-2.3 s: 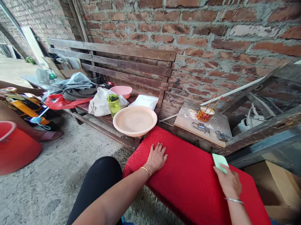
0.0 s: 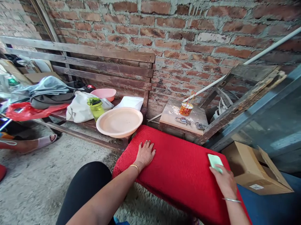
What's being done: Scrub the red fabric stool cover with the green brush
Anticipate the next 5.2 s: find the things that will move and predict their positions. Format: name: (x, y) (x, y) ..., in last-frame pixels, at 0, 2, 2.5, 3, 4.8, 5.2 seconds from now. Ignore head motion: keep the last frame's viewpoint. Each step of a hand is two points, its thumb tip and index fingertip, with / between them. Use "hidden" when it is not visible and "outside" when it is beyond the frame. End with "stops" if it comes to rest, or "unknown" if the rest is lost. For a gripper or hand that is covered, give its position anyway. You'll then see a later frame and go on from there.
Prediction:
light green scrub brush: (216, 164) hidden hidden (200, 170) (239, 189) (247, 189)
left hand: (154, 150)/(154, 144) (145, 131)/(147, 131) unknown

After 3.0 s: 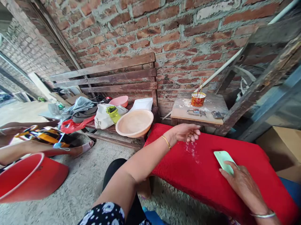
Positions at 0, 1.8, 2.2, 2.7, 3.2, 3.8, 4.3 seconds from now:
light green scrub brush: (225, 162) (281, 183) (293, 183) (297, 183) (212, 165) (240, 167) (254, 170)
left hand: (197, 125)/(196, 132) (145, 115)/(145, 120) (233, 136)/(234, 145) (236, 149)/(229, 154) (161, 145)/(160, 139) stops
right hand: (222, 168)/(224, 162) (280, 180)/(283, 178) (292, 181)/(289, 177) (298, 183)/(292, 177) (212, 170)/(211, 165) (234, 171)/(238, 168) (245, 172)/(250, 172)

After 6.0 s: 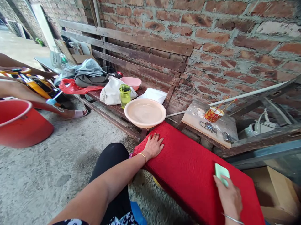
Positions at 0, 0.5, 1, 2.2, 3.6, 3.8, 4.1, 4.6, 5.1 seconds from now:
light green scrub brush: (222, 175) (177, 143) (228, 173) (277, 219) hidden (201, 178) (180, 173) outside outside
right hand: (217, 174)/(222, 176) (174, 147)/(176, 144) (223, 170)/(225, 173) (271, 212)/(272, 218) unknown

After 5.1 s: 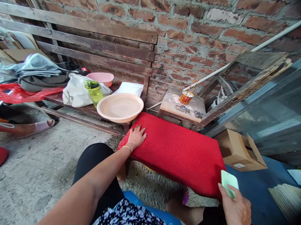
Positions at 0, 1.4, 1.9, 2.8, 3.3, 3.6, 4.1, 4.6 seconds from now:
light green scrub brush: (230, 184) (199, 152) (193, 143) (185, 130) (154, 120) (183, 128) (162, 131) (150, 131)
left hand: (146, 133)/(145, 128) (145, 133)/(145, 129) (146, 133)/(146, 128) (134, 138)/(136, 131) (134, 136)/(136, 130) (135, 136)/(135, 130) (136, 137)/(137, 131) (132, 133)/(134, 131)
right hand: (220, 181)/(224, 184) (195, 153)/(198, 154) unknown

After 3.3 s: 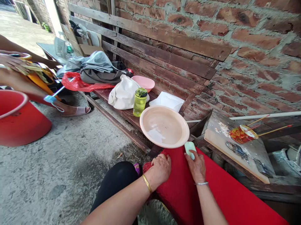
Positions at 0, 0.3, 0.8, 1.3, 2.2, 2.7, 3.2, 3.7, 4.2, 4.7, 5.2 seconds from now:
light green scrub brush: (190, 150) (232, 178) (201, 171) (188, 167) (181, 150) (188, 165) (195, 183) (173, 177) (180, 191) outside outside
left hand: (165, 164)/(167, 155) (165, 164)/(166, 155) (166, 165)/(167, 156) (165, 161)/(165, 156) (162, 157)/(162, 155) (159, 156)/(159, 154) (161, 157)/(162, 156) (163, 159)/(163, 154) (164, 159)/(163, 155) (164, 161)/(164, 157) (166, 163)/(164, 157)
right hand: (186, 153)/(189, 151) (226, 174)/(231, 179) (197, 175)/(199, 172) (184, 172)/(185, 168) (176, 154)/(179, 152) (183, 168)/(187, 167) (189, 183)/(194, 181) (169, 174)/(174, 174) (175, 184)/(180, 186) (202, 219)/outside (210, 218)/(215, 224)

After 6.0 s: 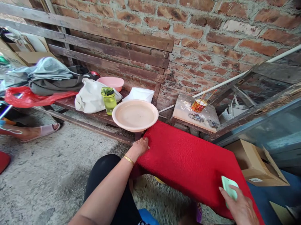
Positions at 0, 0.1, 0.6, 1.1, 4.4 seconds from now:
light green scrub brush: (208, 173) (210, 173) (178, 153) hidden (225, 151)

